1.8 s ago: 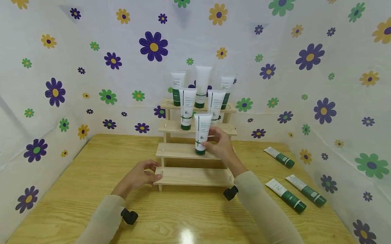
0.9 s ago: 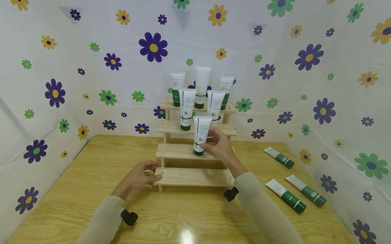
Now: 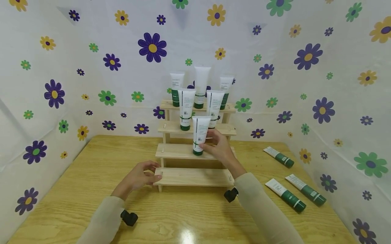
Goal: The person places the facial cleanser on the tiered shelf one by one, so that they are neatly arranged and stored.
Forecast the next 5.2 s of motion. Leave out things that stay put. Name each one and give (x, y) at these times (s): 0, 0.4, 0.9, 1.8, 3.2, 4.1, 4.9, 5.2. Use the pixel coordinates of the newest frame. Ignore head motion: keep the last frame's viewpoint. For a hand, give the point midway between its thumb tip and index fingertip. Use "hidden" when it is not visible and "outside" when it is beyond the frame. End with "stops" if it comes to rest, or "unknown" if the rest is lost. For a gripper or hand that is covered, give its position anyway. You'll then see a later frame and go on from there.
short white and green cleanser tube: (286, 195) (286, 195) (286, 195) (286, 195) (285, 195) (273, 183) (251, 165) (242, 162)
right hand: (202, 138) (201, 138) (206, 136) (257, 161) (279, 189) (268, 176) (248, 162) (241, 159)

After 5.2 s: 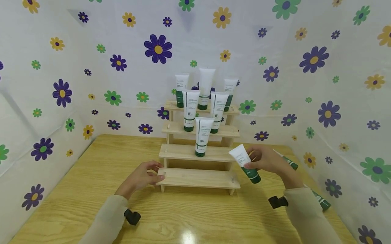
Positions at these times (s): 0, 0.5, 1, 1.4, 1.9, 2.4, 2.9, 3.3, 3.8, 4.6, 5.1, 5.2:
short white and green cleanser tube: (246, 164) (233, 162) (220, 161) (210, 160) (194, 163) (182, 164) (178, 165) stops
right hand: (244, 161) (232, 158) (220, 157) (211, 157) (196, 158) (185, 160) (181, 161) stops

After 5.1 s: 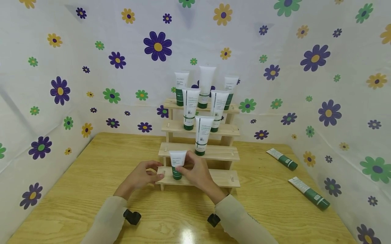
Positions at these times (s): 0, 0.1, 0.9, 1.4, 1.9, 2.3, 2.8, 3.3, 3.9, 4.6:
right hand: (180, 163) (180, 163) (180, 163) (183, 162) (205, 162) (228, 161) (254, 156) (275, 154) (284, 159) (283, 161)

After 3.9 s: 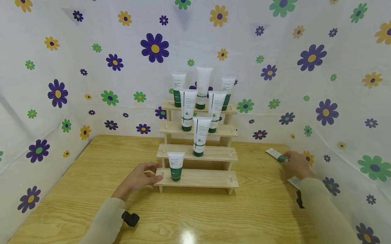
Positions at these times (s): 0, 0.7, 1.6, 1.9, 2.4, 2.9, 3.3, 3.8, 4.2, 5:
short white and green cleanser tube: (279, 157) (278, 159) (274, 162) (273, 159) (271, 156) (267, 152) (261, 149) (251, 149) (245, 148) (241, 151)
right hand: (282, 158) (282, 161) (276, 163) (276, 161) (271, 158) (266, 154) (260, 151) (251, 151) (245, 151) (239, 153)

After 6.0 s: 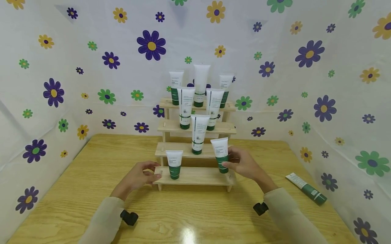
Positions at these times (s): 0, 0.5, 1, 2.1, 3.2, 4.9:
short white and green cleanser tube: (222, 155) (212, 160) (203, 165) (198, 166) stops
right hand: (222, 158) (212, 161) (203, 165) (198, 166) (198, 167) unknown

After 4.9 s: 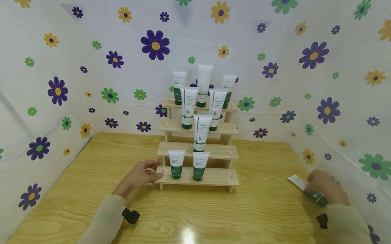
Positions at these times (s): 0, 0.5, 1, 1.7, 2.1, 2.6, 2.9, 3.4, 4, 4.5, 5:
short white and green cleanser tube: (307, 190) hidden hidden (286, 180) (286, 179) (288, 177) (287, 175) (276, 166) (257, 156) (240, 156) (228, 163)

